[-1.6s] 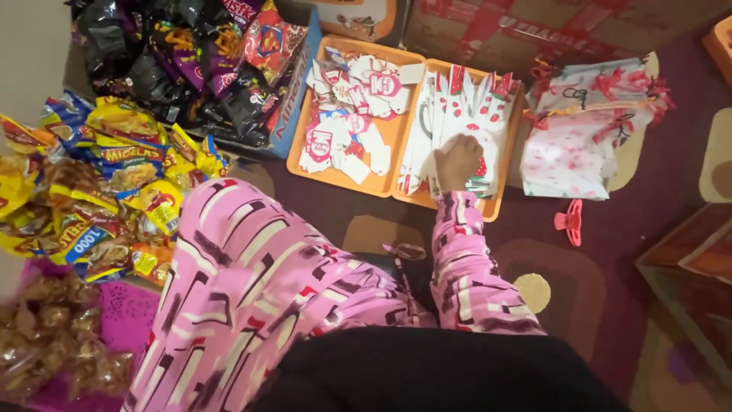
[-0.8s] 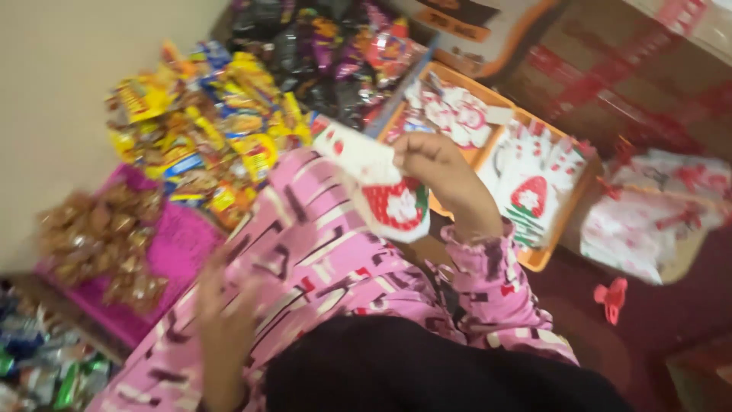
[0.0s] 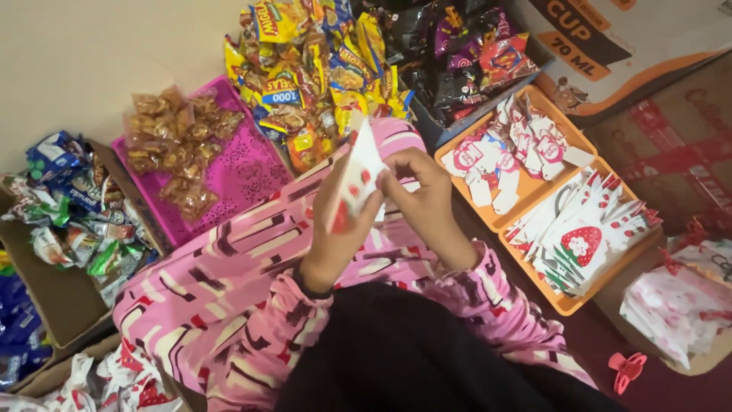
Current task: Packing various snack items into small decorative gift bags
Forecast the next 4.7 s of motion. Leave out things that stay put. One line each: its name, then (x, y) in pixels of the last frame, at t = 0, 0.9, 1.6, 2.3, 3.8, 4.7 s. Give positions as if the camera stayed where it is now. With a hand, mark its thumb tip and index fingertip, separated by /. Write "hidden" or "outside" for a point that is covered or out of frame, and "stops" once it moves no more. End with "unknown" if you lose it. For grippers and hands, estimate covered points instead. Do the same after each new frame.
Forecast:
white strawberry-print gift bag: (357, 177) (353, 173) (336, 138) (353, 154) (296, 140) (262, 174)
clear packet of brown snacks: (191, 195) (191, 195) (191, 195) (191, 195) (190, 171) hidden
left hand: (385, 177)/(369, 165) (328, 184)/(332, 172) (349, 183)/(348, 157) (335, 197)/(338, 175) (196, 173)/(174, 176) (258, 188)/(241, 174)
right hand: (375, 174)/(383, 160) (385, 165)/(377, 159) (370, 206)/(361, 188) (372, 156)/(371, 159) (338, 117)/(335, 107) (266, 245)/(249, 244)

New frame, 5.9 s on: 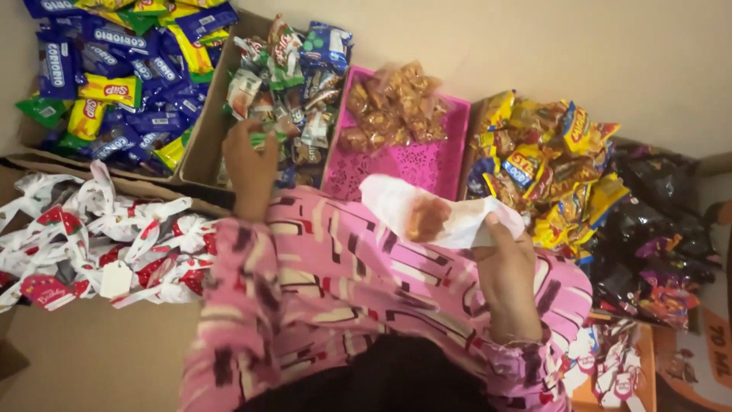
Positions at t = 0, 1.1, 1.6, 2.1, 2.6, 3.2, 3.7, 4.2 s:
white strawberry-print gift bag: (440, 217) (436, 188) (398, 190) (403, 187) (386, 192) (351, 187) (370, 162) (377, 191)
green and white snack packet: (268, 140) (397, 196) (391, 202) (350, 181) (365, 185) (361, 189) (371, 172) (367, 188)
yellow and green snack packet: (174, 150) (174, 150) (174, 150) (174, 150) (174, 150) (174, 150) (206, 161) (255, 178)
left hand: (273, 132)/(258, 118) (416, 214)/(386, 187) (401, 215)/(398, 200) (368, 193)/(365, 181) (393, 237)/(379, 209) (172, 140)/(162, 132) (200, 130)/(187, 131) (247, 195)/(228, 170)
right hand: (493, 213)/(490, 207) (469, 188)/(462, 175) (431, 206)/(418, 199) (395, 234)/(378, 231) (420, 170)/(409, 167) (385, 153)/(379, 155) (404, 139)/(401, 144) (421, 161)/(415, 162)

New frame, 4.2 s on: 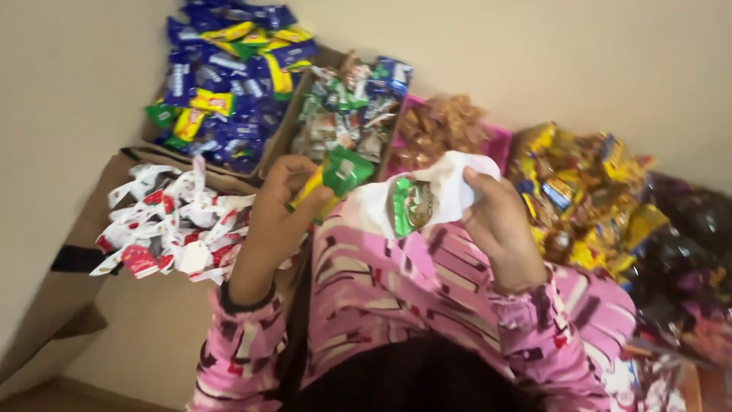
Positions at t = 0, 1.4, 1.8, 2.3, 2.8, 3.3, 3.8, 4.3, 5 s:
white strawberry-print gift bag: (429, 197) (685, 366) (660, 366) (714, 395) (714, 410) outside outside (692, 410) (683, 401)
green and white snack packet: (412, 204) (659, 357) (649, 359) hidden hidden hidden hidden hidden hidden
yellow and green snack packet: (334, 176) (669, 354) (658, 359) hidden hidden hidden hidden (698, 402) (690, 391)
left hand: (327, 189)/(312, 170) (646, 371)/(664, 297) (624, 382)/(653, 315) (646, 400)/(665, 340) outside/(657, 362) outside/(701, 379) outside/(682, 387) outside/(712, 404) (686, 407)/(701, 393)
right hand: (469, 171)/(464, 172) (731, 380)/(716, 381) outside/(730, 396) outside outside outside outside outside outside

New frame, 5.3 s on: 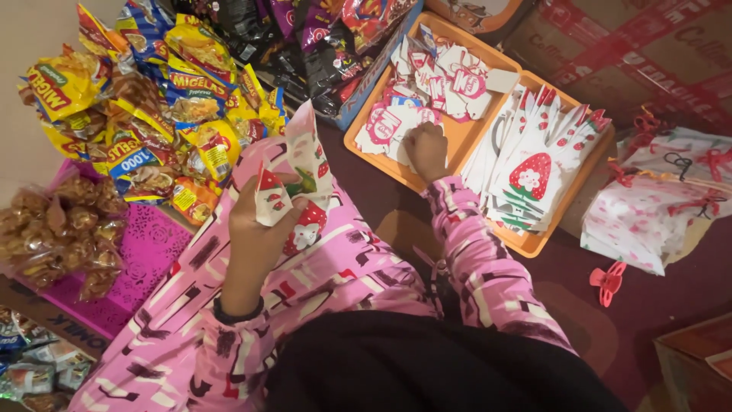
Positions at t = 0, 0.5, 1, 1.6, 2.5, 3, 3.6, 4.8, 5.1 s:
white strawberry-print gift bag: (300, 204) (282, 218) (292, 232) (291, 245) (302, 252) (291, 243) (288, 242) (266, 308) (257, 291)
yellow and green snack packet: (302, 183) (281, 193) hidden hidden hidden (293, 234) (287, 231) hidden hidden
red and white gift tag: (421, 124) (416, 125) (336, 160) (312, 213) (296, 243) (320, 211) (310, 200) hidden hidden
left hand: (306, 203)/(295, 182) (288, 209)/(275, 189) (300, 243)/(275, 214) (305, 234)/(282, 203) (321, 246)/(313, 227) (296, 271)/(277, 245) (261, 243)/(248, 231) (238, 249)/(255, 240) (232, 253)/(243, 221)
right hand: (406, 141)/(412, 138) (447, 98)/(446, 99) (341, 169)/(346, 170) (330, 215)/(321, 214) (298, 235)/(292, 225) (324, 200)/(321, 193) (315, 201)/(311, 200) (277, 264)/(248, 246) (259, 262)/(242, 260)

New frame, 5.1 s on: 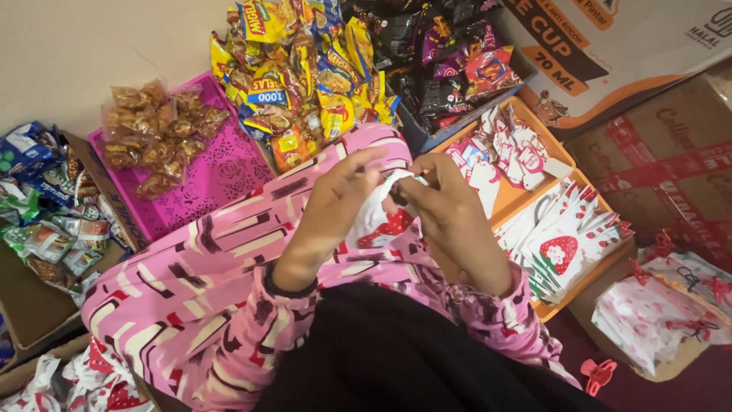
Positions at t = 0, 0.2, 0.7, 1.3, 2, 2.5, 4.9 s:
white strawberry-print gift bag: (383, 217) (390, 215) (358, 181) (253, 214) outside (111, 403) hidden
red and white gift tag: hidden hidden (373, 134) (211, 296) outside (100, 407) hidden
white strawberry-print gift bag: (562, 251) (562, 251) (562, 251) (562, 251) hidden hidden (601, 231)
left hand: (380, 179)/(394, 161) (376, 179)/(387, 172) (310, 154)/(327, 154) (268, 218)/(209, 188) outside (140, 396)/(109, 410) (230, 258)/(229, 229)
right hand: (403, 193)/(391, 185) (403, 192)/(392, 181) (431, 174)/(421, 167) (385, 193)/(379, 175) (373, 205)/(370, 190) (367, 203)/(364, 187) (595, 221)/(608, 220)

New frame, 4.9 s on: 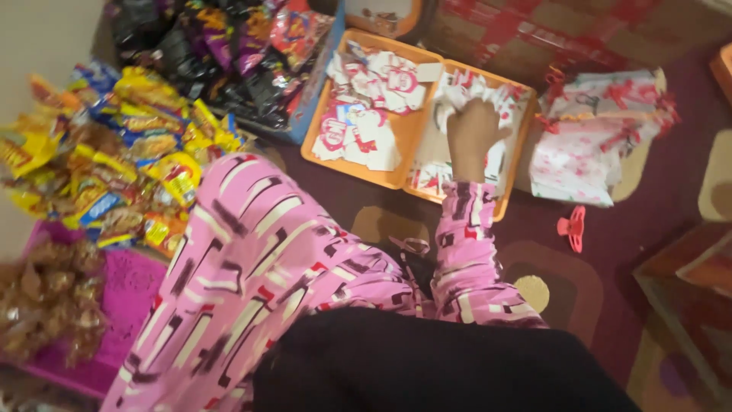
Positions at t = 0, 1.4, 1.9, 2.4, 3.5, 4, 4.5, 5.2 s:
white strawberry-print gift bag: (471, 124) (134, 350) (105, 376) outside outside outside outside outside
left hand: (151, 397)/(131, 371) (139, 310)/(140, 296) (112, 337)/(91, 339) outside outside outside outside outside
right hand: (456, 122)/(467, 113) (163, 324)/(164, 302) (121, 311)/(114, 302) (33, 358)/(16, 350) outside outside outside outside

